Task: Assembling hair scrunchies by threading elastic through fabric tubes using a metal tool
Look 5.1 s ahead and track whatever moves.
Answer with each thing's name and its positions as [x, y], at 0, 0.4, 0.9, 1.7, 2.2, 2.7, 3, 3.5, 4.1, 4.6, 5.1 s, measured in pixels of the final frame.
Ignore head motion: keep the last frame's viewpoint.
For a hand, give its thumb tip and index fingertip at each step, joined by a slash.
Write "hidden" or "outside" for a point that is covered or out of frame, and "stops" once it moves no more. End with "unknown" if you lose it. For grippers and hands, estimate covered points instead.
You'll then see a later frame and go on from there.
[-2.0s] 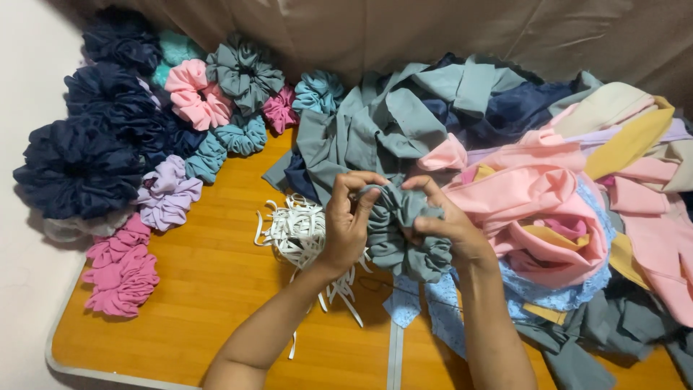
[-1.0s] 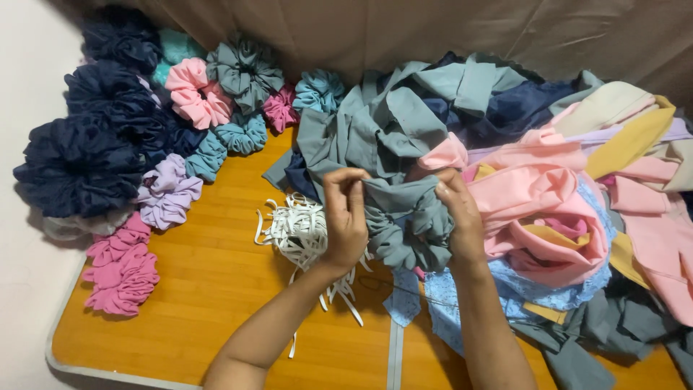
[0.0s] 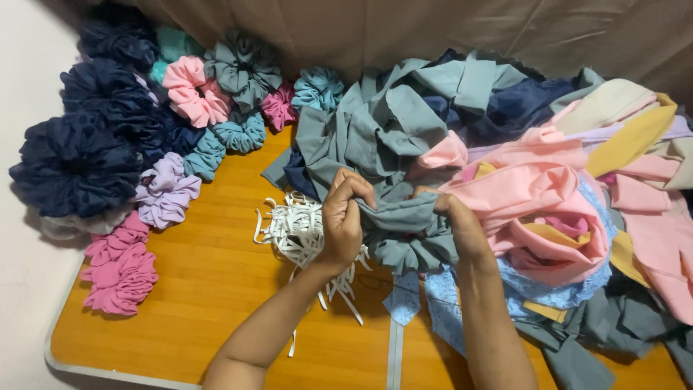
large gray-green scrunchie: [409, 230] [409, 228] [417, 226] [427, 218] [417, 224] [402, 222] [411, 222] [415, 220] [411, 229] [409, 214] [409, 217]
left hand: [353, 194]/[372, 209] [380, 192]/[362, 212] [394, 225]/[421, 204] [375, 181]/[368, 191] [391, 210]/[408, 207] [355, 179]/[358, 174] [351, 182]/[372, 196] [352, 178]/[356, 196] [412, 219]/[410, 184] [385, 182]/[388, 173] [413, 222]/[404, 184]
right hand: [430, 198]/[421, 202] [429, 199]/[406, 197] [417, 205]/[411, 177] [457, 185]/[452, 178] [430, 195]/[420, 185] [403, 223]/[406, 178] [439, 208]/[430, 185] [448, 195]/[455, 194] [410, 219]/[416, 186] [420, 216]/[430, 172] [427, 204]/[426, 185]

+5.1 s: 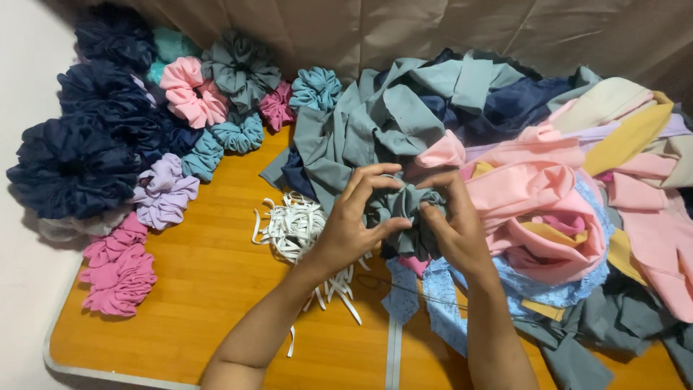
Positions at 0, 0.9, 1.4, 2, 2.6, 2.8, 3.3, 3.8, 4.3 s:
large gray-green scrunchie: [407, 217] [408, 218] [414, 214] [408, 224] [408, 230] [409, 219] [418, 214] [426, 211] [425, 210]
left hand: [411, 221]/[401, 183] [374, 193]/[383, 187] [361, 178]/[361, 172] [397, 211]/[379, 210] [402, 217]/[396, 206] [391, 200]/[382, 192] [368, 192]/[350, 194] [386, 202]/[370, 189] [363, 192]/[354, 196]
right hand: [425, 204]/[423, 184] [424, 204]/[422, 179] [439, 198]/[446, 169] [429, 222]/[435, 188] [424, 212]/[425, 194] [402, 247]/[421, 177] [456, 190]/[447, 179] [475, 174]/[461, 163] [494, 161]/[471, 161]

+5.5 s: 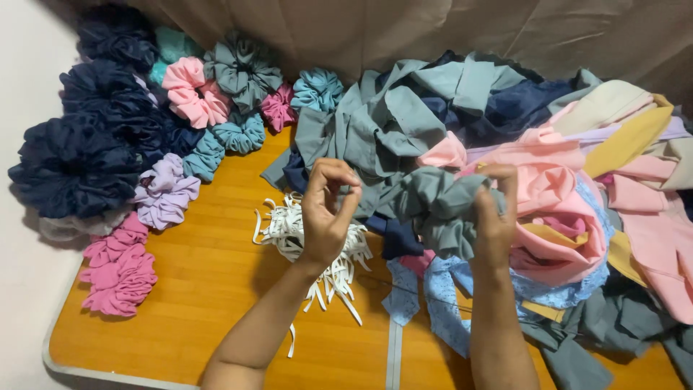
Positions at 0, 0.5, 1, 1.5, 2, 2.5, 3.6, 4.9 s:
large gray-green scrunchie: [449, 209] [404, 222] [418, 218] [408, 220] [404, 228] [401, 219] [406, 214] [396, 192]
left hand: [362, 184]/[356, 186] [376, 189]/[388, 189] [368, 193]/[357, 198] [417, 277]/[406, 194] [403, 222]/[399, 176] [380, 186]/[388, 184] [382, 194]/[378, 189] [385, 222]/[387, 165]
right hand: [476, 188]/[479, 180] [409, 231]/[419, 183] [443, 226]/[463, 210] [417, 239]/[423, 215] [410, 231]/[419, 188] [416, 232]/[424, 176] [406, 239]/[407, 170] [421, 185]/[432, 142]

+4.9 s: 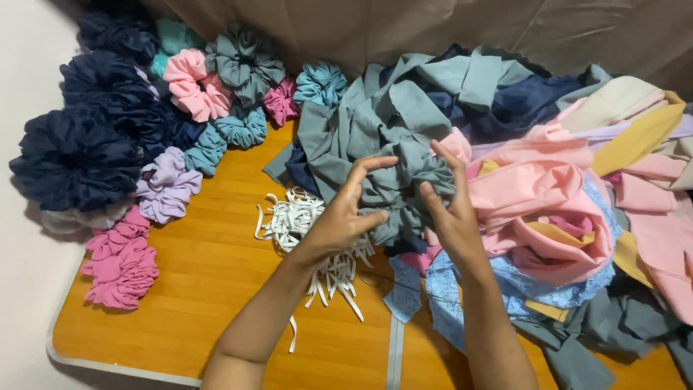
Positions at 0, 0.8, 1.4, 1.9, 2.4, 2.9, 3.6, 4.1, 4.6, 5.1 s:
large gray-green scrunchie: [407, 190] [355, 39] [279, 13] [180, 37] stops
light pink fabric tube: [515, 187] [515, 187] [515, 187] [527, 192] [498, 288] [475, 234] [291, 195] [410, 230] [377, 244] [216, 216]
left hand: [391, 220]/[394, 161] [332, 74]/outside [272, 40]/[245, 0] [466, 200]/[465, 180] [411, 328]/[424, 328] [456, 269]/[456, 182] [159, 178]/[169, 194] [390, 221]/[365, 230] [305, 226]/[320, 230] [75, 214]/[78, 204]
right hand: [429, 182]/[441, 139] [528, 269]/[525, 221] [544, 264]/[543, 215] [558, 228]/[563, 198] [491, 216]/[475, 195] [426, 223]/[425, 202] [457, 229]/[452, 221] [419, 215]/[420, 201] [430, 209]/[423, 200] [499, 183]/[517, 141]

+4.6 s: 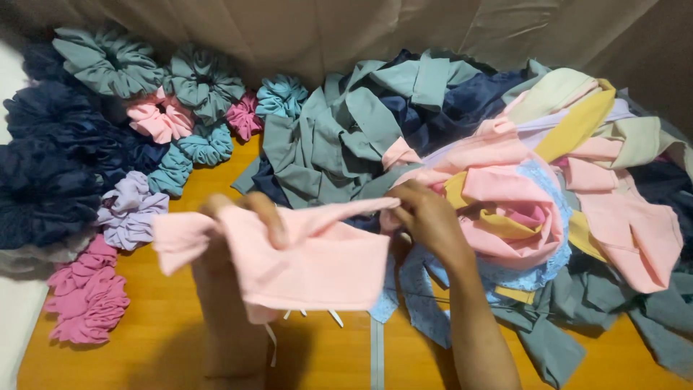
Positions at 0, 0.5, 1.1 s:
light pink fabric tube: [303, 249] [147, 239] [169, 238]
left hand: [236, 239]/[256, 241] outside [52, 245]/[60, 212]
right hand: [391, 208]/[384, 200] [454, 176]/[465, 135] [369, 246]/[355, 214]

